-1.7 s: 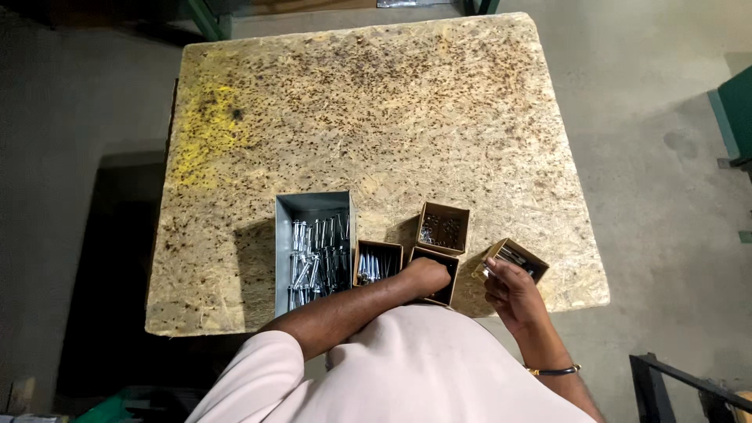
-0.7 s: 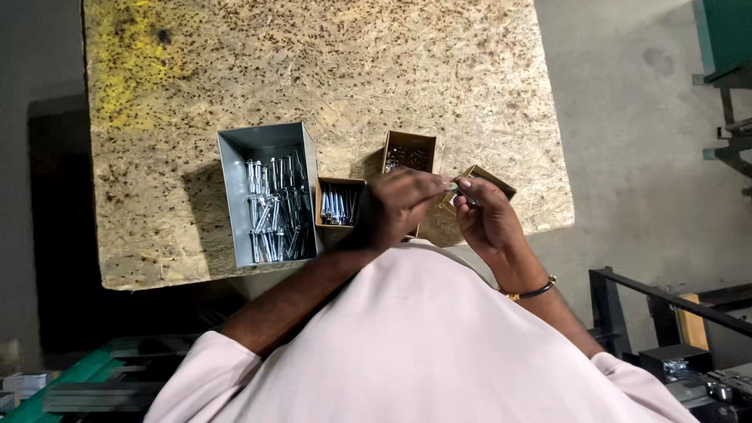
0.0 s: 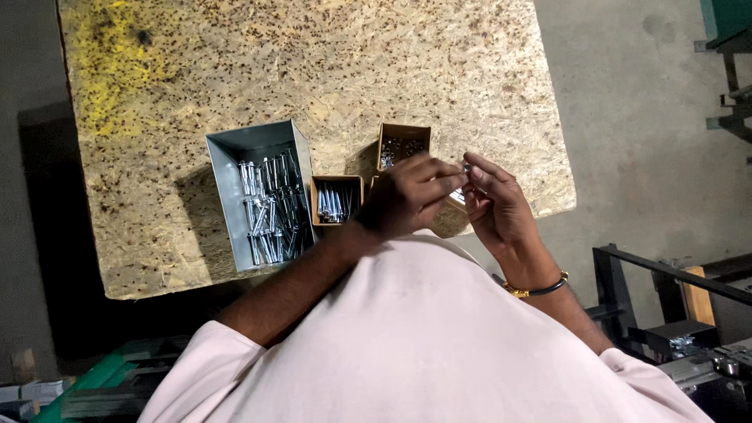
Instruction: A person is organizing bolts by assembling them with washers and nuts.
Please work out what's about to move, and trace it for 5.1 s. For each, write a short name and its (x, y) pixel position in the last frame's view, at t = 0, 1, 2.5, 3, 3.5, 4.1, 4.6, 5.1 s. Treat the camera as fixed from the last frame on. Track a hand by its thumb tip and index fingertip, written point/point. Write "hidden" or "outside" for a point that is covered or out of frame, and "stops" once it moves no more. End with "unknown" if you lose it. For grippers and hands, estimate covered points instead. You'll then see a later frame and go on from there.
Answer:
silver sleeved anchor bolt: (469, 180) (478, 179) (463, 165) (442, 168) (429, 175) (421, 165) (426, 168) (428, 169)
flat silver washer: (465, 172) (470, 171) hidden hidden hidden hidden hidden (425, 168)
small hex nut: hidden hidden (455, 158) (429, 166) (412, 173) (407, 165) (413, 168) (422, 167)
left hand: (454, 188)/(463, 184) (422, 157)/(419, 164) (455, 168)/(453, 154) (429, 170)/(427, 163) (409, 184)/(408, 177) (407, 177)/(396, 157) (408, 180)/(408, 167) (393, 151)/(372, 103)
right hand: (473, 172)/(466, 159) (474, 170)/(468, 165) (461, 163)/(466, 149) (442, 169)/(448, 158) (431, 171)/(431, 164) (426, 163)/(425, 168) (432, 162)/(433, 172) (435, 165)/(443, 179)

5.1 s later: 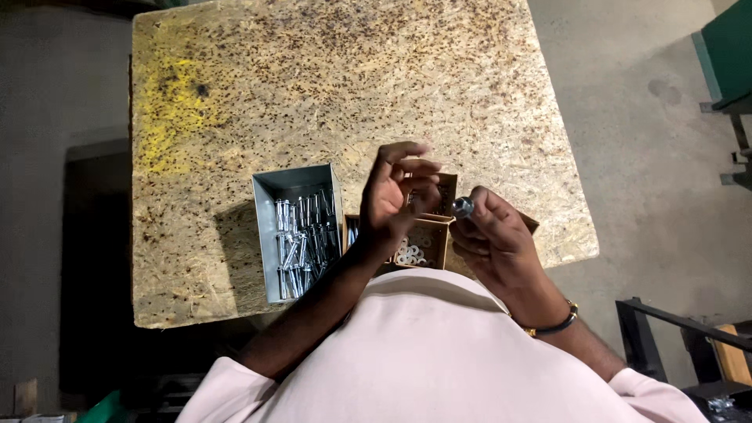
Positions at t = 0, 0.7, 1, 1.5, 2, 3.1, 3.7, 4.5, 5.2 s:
silver sleeved anchor bolt: (465, 209) (456, 225) (437, 227) (438, 244) (417, 268) (307, 228) hidden hidden hidden
silver metal anchor sleeve: hidden hidden hidden hidden hidden hidden (505, 220) (479, 225) (452, 220)
silver threaded bolt: hidden hidden hidden hidden hidden hidden hidden (364, 230) (438, 244)
flat silver washer: (463, 208) hidden hidden hidden (398, 265) hidden hidden hidden hidden
left hand: (438, 192)/(420, 151) (442, 195)/(417, 228) (425, 189)/(414, 239) (425, 249)/(412, 247) (403, 276)/(394, 266) (315, 233)/(311, 235) (384, 253)/(383, 236) (365, 239)/(366, 228) (437, 266)/(437, 264)
right hand: (473, 205)/(479, 218) (437, 244)/(448, 225) (443, 235)/(433, 223) (439, 247)/(433, 253) (416, 249)/(424, 273) (492, 231)/(492, 223) (503, 212)/(498, 207) (485, 204)/(484, 201) (460, 198)/(458, 200)

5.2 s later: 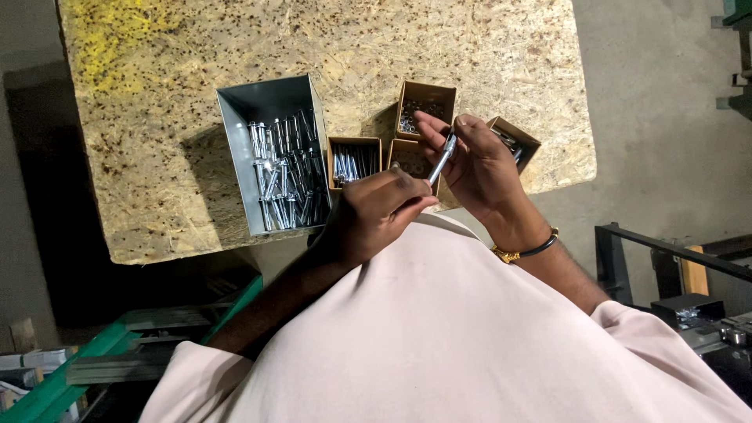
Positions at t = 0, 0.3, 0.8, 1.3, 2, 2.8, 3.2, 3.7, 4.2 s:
silver metal anchor sleeve: (448, 148) (415, 144) (424, 148) (426, 144) (357, 156) (348, 160) (352, 154) (356, 157) (375, 162)
silver threaded bolt: (434, 175) (419, 164) (430, 154) (426, 141) (360, 150) (351, 155) (354, 150) (359, 152) (379, 157)
left hand: (432, 199)/(432, 197) (428, 183)/(427, 183) (440, 184)/(436, 169) (426, 144)/(423, 149) (350, 154)/(359, 173) (339, 150)/(350, 186) (349, 147)/(350, 181) (351, 148)/(352, 182) (371, 154)/(368, 185)
right hand: (458, 121)/(456, 124) (423, 185)/(418, 119) (427, 173)/(409, 120) (417, 179)/(425, 125) (401, 170)/(409, 168) (402, 171)/(394, 162) (398, 176)/(407, 178) (402, 166)/(406, 174) (402, 164)/(398, 154)

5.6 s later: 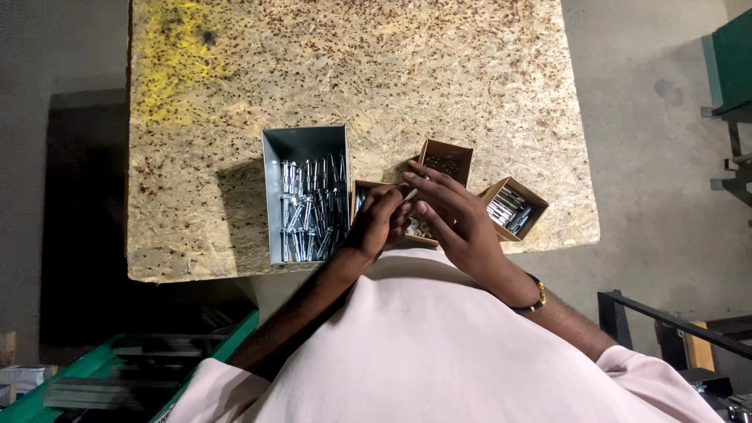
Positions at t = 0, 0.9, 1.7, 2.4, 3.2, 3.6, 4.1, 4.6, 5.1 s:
silver metal anchor sleeve: (405, 197) hidden hidden hidden (419, 220) (437, 230) (422, 255) (400, 255) (373, 231)
silver threaded bolt: (409, 195) hidden (373, 189) (353, 194) (417, 222) (434, 232) (418, 257) (396, 257) (370, 232)
flat silver washer: hidden hidden (375, 186) (355, 193) (439, 213) (453, 223) (444, 247) (421, 247) hidden
small hex nut: hidden hidden hidden hidden (447, 188) (455, 213) (446, 238) (427, 244) hidden
left hand: (412, 190)/(402, 208) (415, 192)/(420, 180) (375, 190)/(382, 175) (353, 199)/(357, 185) (440, 225)/(438, 198) (447, 234)/(453, 215) (447, 256)/(443, 232) (423, 258)/(416, 238) (401, 242)/(399, 220)
right hand: (418, 204)/(403, 175) (416, 219)/(406, 170) (430, 171)/(433, 166) (432, 166)/(432, 167) (453, 186)/(457, 175) (457, 212)/(461, 199) (455, 247)/(452, 231) (433, 254)/(428, 236) (413, 242)/(404, 233)

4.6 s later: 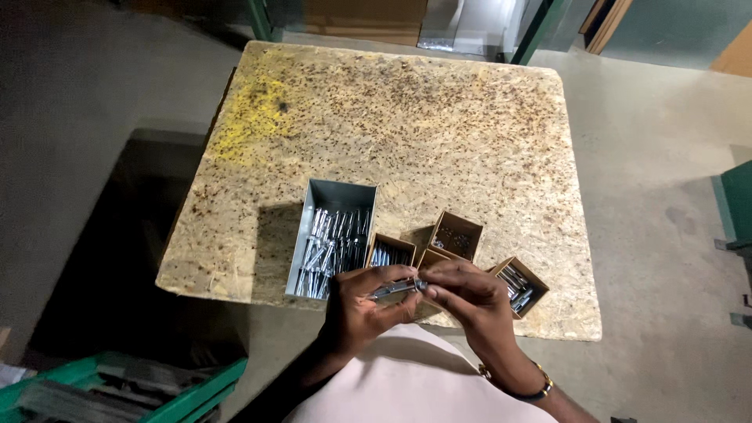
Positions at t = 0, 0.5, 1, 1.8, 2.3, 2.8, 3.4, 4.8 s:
silver metal anchor sleeve: (398, 287) (379, 265) (367, 256) (356, 261) (374, 275) (394, 280) (407, 280) (390, 281)
silver threaded bolt: (395, 288) (377, 265) (366, 256) (354, 261) (372, 275) (392, 280) (405, 279) (388, 280)
left hand: (418, 294)/(414, 274) (401, 276)/(403, 260) (388, 268)/(389, 252) (365, 282)/(374, 252) (391, 287)/(396, 276) (409, 296)/(411, 274) (427, 293)/(429, 270) (404, 296)/(398, 271)
right hand: (427, 294)/(425, 278) (411, 277)/(405, 268) (399, 265)/(393, 252) (404, 275)/(400, 273) (397, 292)/(393, 280) (426, 291)/(427, 278) (442, 288)/(433, 278) (426, 282)/(426, 298)

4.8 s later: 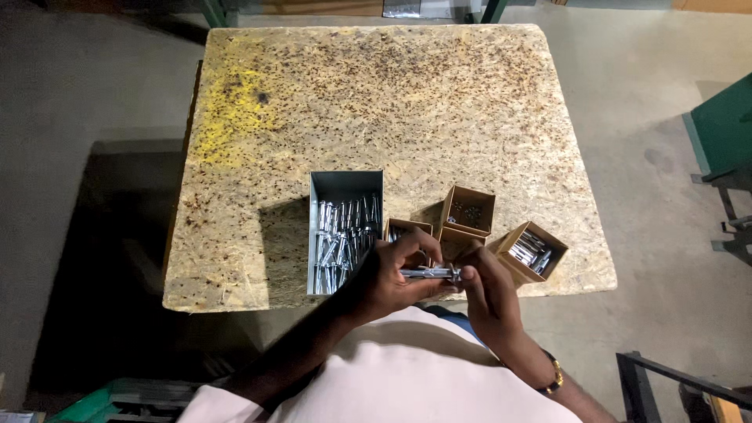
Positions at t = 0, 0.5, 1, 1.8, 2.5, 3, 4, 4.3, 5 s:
silver metal anchor sleeve: (430, 273) (443, 267) (444, 254) (447, 224) (478, 220) (462, 216) (390, 209) (397, 188) (440, 202)
silver threaded bolt: (428, 273) (441, 267) (442, 254) (445, 225) (476, 221) (461, 217) (389, 210) (396, 189) (439, 203)
flat silver washer: (454, 273) (466, 267) (467, 252) (467, 217) hidden hidden hidden hidden hidden
small hex nut: (458, 274) (471, 267) (473, 252) (471, 216) hidden hidden hidden hidden hidden
left hand: (446, 286)/(437, 262) (460, 275)/(441, 261) (461, 260)/(444, 248) (461, 223)/(443, 221) (495, 218)/(472, 218) (479, 214)/(458, 214) (400, 215)/(389, 212) (399, 203)/(387, 202) (447, 214)/(436, 218)
right hand: (468, 268)/(466, 283) (490, 255)/(467, 285) (513, 241)/(476, 245) (481, 218)/(479, 210) (505, 193)/(505, 177) (484, 183)/(486, 165) (403, 162)/(411, 154) (407, 177)/(410, 165) (449, 183)/(443, 191)

